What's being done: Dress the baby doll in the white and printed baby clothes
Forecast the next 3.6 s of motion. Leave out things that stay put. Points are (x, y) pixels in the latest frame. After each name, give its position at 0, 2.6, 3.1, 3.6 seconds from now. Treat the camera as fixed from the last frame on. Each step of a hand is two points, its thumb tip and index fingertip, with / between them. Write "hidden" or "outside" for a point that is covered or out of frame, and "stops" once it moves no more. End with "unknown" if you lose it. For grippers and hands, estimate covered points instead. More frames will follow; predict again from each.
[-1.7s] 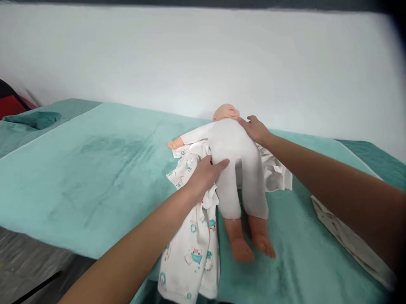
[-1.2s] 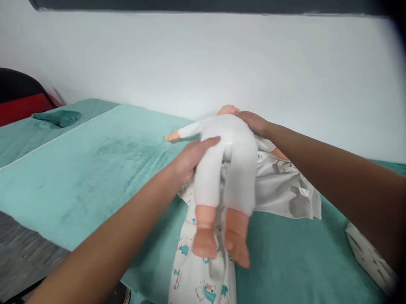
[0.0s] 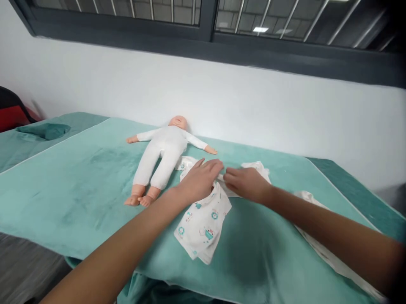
white baby shirt with small prints: (324, 241) (324, 241) (324, 241) (284, 227)

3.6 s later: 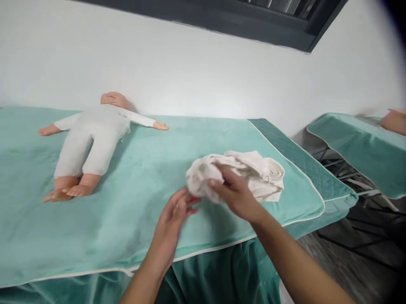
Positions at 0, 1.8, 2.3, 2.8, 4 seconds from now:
white baby shirt with small prints: (219, 176) (126, 200) hidden hidden (210, 199)
cream baby pants with green prints: (263, 179) (263, 179) (220, 186) (274, 192) (283, 190)
left hand: (180, 200)/(187, 193) (78, 188)/(106, 180) unknown
right hand: (210, 179)/(205, 172) (203, 173)/(205, 157) (230, 169)/(225, 164) (264, 182)/(264, 166) (266, 148)/(246, 136)

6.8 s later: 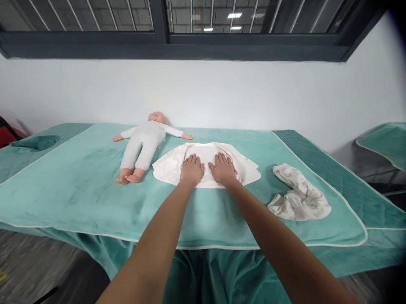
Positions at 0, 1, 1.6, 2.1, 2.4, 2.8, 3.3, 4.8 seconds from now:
left hand: (203, 164)/(198, 157) (201, 165)/(197, 168) (197, 174)/(193, 182) (194, 172)/(191, 181) stops
right hand: (210, 163)/(216, 155) (201, 164)/(202, 156) (193, 161)/(196, 153) (192, 196)/(189, 176) (196, 174)/(196, 163) (214, 162)/(218, 155) (250, 164)/(256, 168) (190, 158)/(193, 151)

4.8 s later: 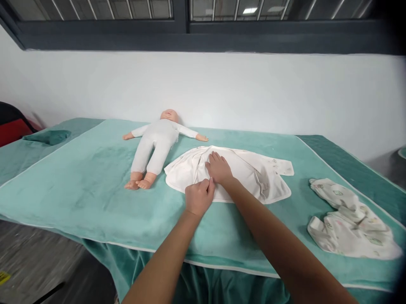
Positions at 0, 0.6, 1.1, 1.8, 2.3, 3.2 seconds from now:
right hand: (207, 162)/(209, 154) (195, 161)/(194, 159) (229, 160)/(233, 153) (234, 175)/(240, 165) (249, 192)/(249, 182) (231, 173)/(231, 168)

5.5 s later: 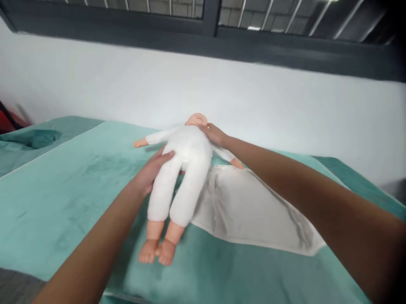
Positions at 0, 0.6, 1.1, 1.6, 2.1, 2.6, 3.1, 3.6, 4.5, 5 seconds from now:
baby doll: (187, 155) (276, 207) (277, 207) (294, 211) (287, 206) (281, 201) (273, 204) (260, 202) stops
white baby shirt with small prints: (254, 208) (254, 208) (254, 208) (244, 214) (267, 222) (264, 212) (319, 231) (295, 224) (286, 221) (289, 220)
left hand: (177, 152)/(179, 144) (264, 211)/(242, 187) (251, 208)/(247, 197) (208, 176)/(206, 176) (268, 170)/(265, 177) (254, 162)/(249, 168) (248, 162)/(243, 167) (213, 186)/(208, 174) (186, 191)/(188, 177) (268, 237)/(259, 244)
right hand: (197, 123)/(198, 127) (265, 160)/(265, 153) (215, 181)/(215, 173) (230, 179)/(227, 172) unknown

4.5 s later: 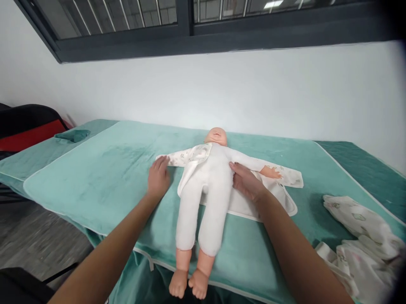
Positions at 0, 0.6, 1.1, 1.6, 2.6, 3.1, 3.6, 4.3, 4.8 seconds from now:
white baby shirt with small prints: (238, 193) (240, 192) (241, 189) (245, 191) (244, 191) (233, 182) (221, 172) (217, 175) (215, 174)
left hand: (163, 169)/(168, 159) (202, 194)/(198, 201) (220, 169)/(220, 157) (246, 165)/(248, 156) (249, 163)/(254, 160) (241, 160)/(245, 148) (219, 140)/(223, 140) (213, 144)/(218, 138) (178, 165)/(180, 154)
right hand: (228, 162)/(223, 161) (229, 163)/(227, 164) (281, 160)/(281, 159) (281, 154)/(275, 157) (270, 157)/(273, 161) unknown

